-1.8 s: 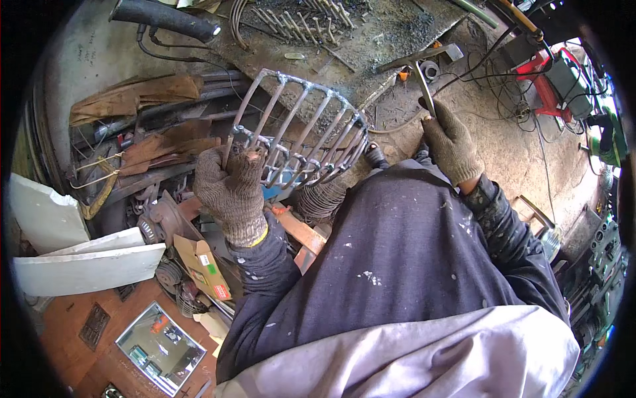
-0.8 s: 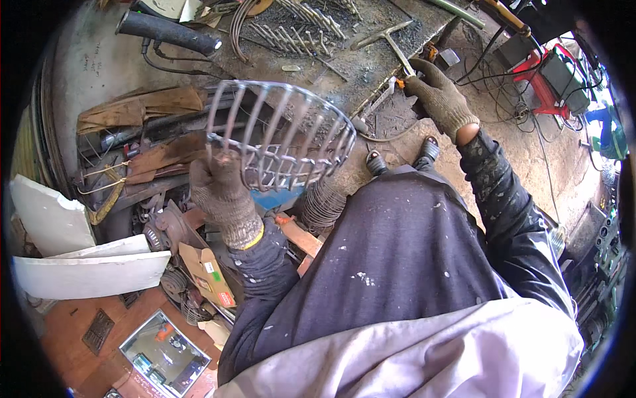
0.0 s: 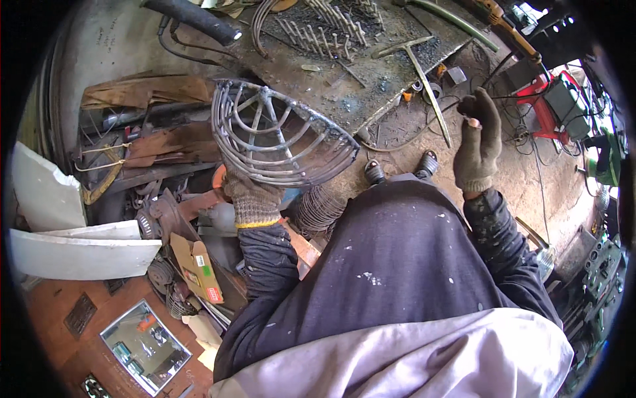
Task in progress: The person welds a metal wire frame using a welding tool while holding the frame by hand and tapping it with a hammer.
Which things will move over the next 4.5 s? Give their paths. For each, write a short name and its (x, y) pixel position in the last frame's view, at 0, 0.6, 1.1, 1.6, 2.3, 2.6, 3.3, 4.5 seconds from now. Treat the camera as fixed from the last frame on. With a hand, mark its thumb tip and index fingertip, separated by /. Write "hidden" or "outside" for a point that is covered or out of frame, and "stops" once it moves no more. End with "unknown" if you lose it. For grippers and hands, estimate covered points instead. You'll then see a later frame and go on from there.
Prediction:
domed metal wire cage frame: (280, 135) (320, 115) (324, 134) (328, 139) (333, 152) (332, 151) (335, 151) (343, 156)
T-shaped metal chipping hammer: (420, 72) (420, 72) (419, 67) (414, 97) (388, 120) (385, 127) (414, 97) (380, 117)
left hand: (233, 170)/(254, 146) (260, 133)/(289, 120) (268, 155)/(294, 139) (279, 158)/(301, 142) (286, 172)/(300, 156) (282, 168)/(304, 151) (289, 178)/(309, 151) (302, 179)/(323, 160)
right hand: (475, 117)/(480, 93) (437, 109)/(427, 108) (423, 94)/(415, 94) (426, 131)/(421, 123) (406, 147)/(399, 129) (399, 153)/(395, 133) (417, 143)/(409, 131) (395, 154)/(391, 149)

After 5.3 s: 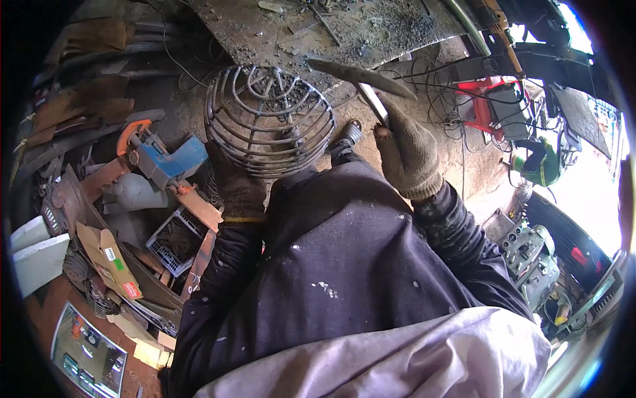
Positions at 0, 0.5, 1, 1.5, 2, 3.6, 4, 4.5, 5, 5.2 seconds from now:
domed metal wire cage frame: (269, 121) (270, 121) (269, 120) (249, 130) (245, 132) stops
T-shaped metal chipping hammer: (370, 96) (357, 96) (361, 110) (357, 133) (342, 141) (313, 135) (374, 112) (336, 143) (341, 111) (371, 107)
left hand: (204, 152)/(228, 117) (213, 147)/(234, 122) (207, 153)/(235, 115) (180, 147)/(199, 139) (177, 149)/(191, 142) (189, 158)/(193, 147) (188, 156)/(194, 144) (182, 158)/(188, 148) (183, 158)/(187, 145) (178, 169)/(183, 151)
right hand: (380, 130)/(379, 99) (374, 130)/(372, 96) (381, 135)/(378, 103) (377, 146)/(374, 114) (376, 149)/(368, 118) (346, 138)/(338, 105) (379, 133)/(379, 103) (367, 150)/(359, 121) (370, 137)/(366, 107) (377, 141)/(376, 111)

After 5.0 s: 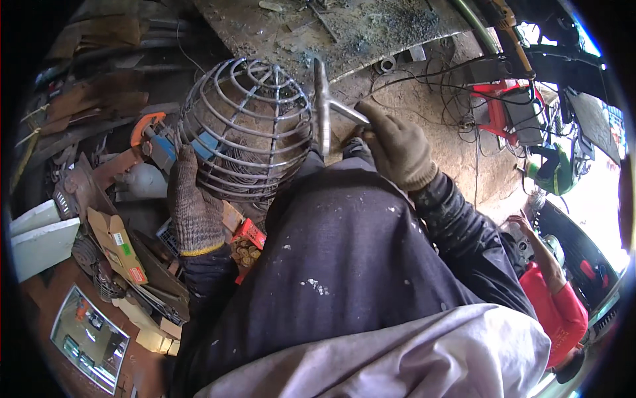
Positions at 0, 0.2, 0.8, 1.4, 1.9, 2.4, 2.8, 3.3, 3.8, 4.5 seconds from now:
domed metal wire cage frame: (246, 129) (243, 132) (260, 118) (259, 120) (237, 105) (232, 101) (251, 105) (253, 105) (251, 107) (241, 108)
T-shaped metal chipping hammer: (337, 107) (367, 104) (367, 117) (384, 82) (415, 71) (409, 76) (364, 104) (357, 128) (401, 96) (391, 97)
left hand: (186, 152)/(192, 140) (182, 162)/(188, 146) (205, 149)/(208, 133) (196, 141)/(208, 128) (150, 141)/(181, 107) (150, 131)/(186, 99) (181, 126)/(206, 111) (186, 125)/(215, 113) (178, 128)/(211, 106) (159, 133)/(191, 109)
right hand: (367, 133)/(362, 103) (373, 137)/(372, 107) (381, 135)/(378, 109) (390, 118)/(390, 94) (406, 105)/(401, 93) (400, 110)/(400, 101) (370, 135)/(372, 105) (361, 142)/(360, 111) (392, 129)/(391, 108) (384, 128)/(386, 113)

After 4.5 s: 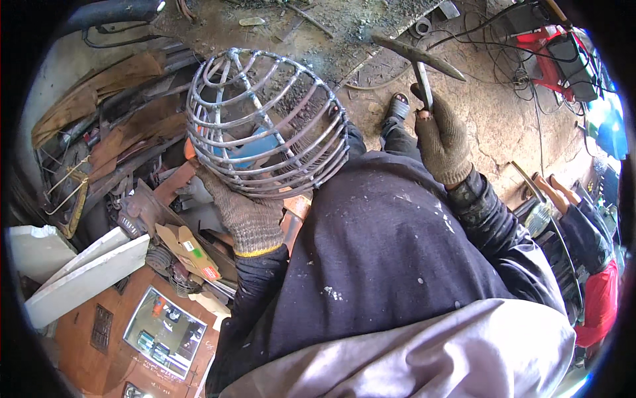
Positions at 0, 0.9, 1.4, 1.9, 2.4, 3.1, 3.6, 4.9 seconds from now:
domed metal wire cage frame: (266, 122) (282, 114) (282, 115) (284, 113) (286, 110) (290, 109) (285, 103) (286, 99)
T-shaped metal chipping hammer: (421, 76) (377, 98) (376, 93) (394, 111) (403, 105) (399, 113) (413, 104) (374, 86)
left hand: (194, 168)/(220, 135) (215, 152)/(243, 126) (218, 150)/(250, 125) (220, 149)/(253, 125) (220, 149)/(252, 124) (234, 152)/(254, 129) (231, 141)/(259, 122) (233, 152)/(271, 124)
right hand: (420, 114)/(420, 94) (391, 130)/(384, 96) (391, 128)/(385, 96) (395, 133)/(392, 102) (402, 134)/(400, 99) (402, 132)/(401, 100) (414, 130)/(415, 95) (396, 123)/(393, 85)

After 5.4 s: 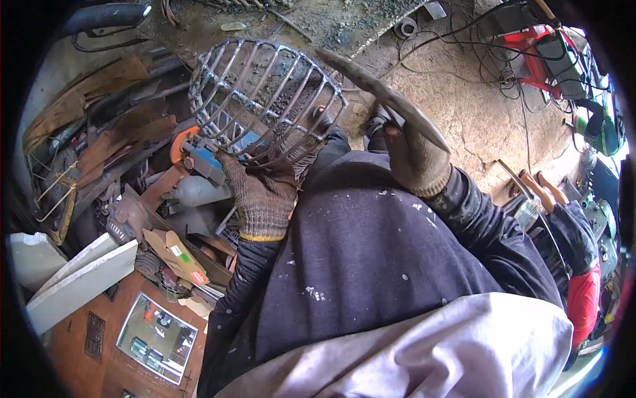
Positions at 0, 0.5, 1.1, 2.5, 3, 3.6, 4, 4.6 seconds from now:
T-shaped metal chipping hammer: (390, 103) (356, 92) (394, 104) (379, 104) (395, 109) (372, 97) (390, 99) (447, 28)
left hand: (218, 151)/(250, 128) (217, 158)/(253, 127) (222, 154)/(270, 127) (232, 147)/(265, 126) (234, 147)/(270, 123) (232, 149)/(269, 126) (231, 149)/(268, 127) (227, 153)/(257, 141)
right hand: (384, 129)/(384, 92) (380, 129)/(376, 95) (393, 133)/(393, 100) (394, 134)/(391, 104) (395, 133)/(395, 102) (392, 129)/(393, 97) (398, 129)/(399, 98) (440, 53)/(443, 31)

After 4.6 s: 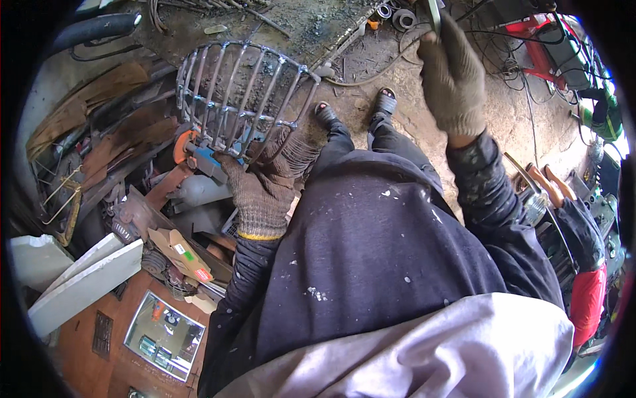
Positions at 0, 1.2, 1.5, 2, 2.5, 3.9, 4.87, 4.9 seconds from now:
domed metal wire cage frame: (245, 100) (232, 114) (235, 107) (245, 102) (251, 96) (246, 101) (252, 98) (252, 98)
T-shaped metal chipping hammer: (434, 12) outside stops
black welding electrode holder with rod: hidden hidden hidden hidden hidden (553, 168) (521, 156) (520, 156)
left hand: (217, 152)/(246, 139) (217, 155)/(242, 161) (215, 150)/(240, 153) (224, 155)/(247, 141) (222, 152)/(246, 140) (219, 147)/(248, 128) stops

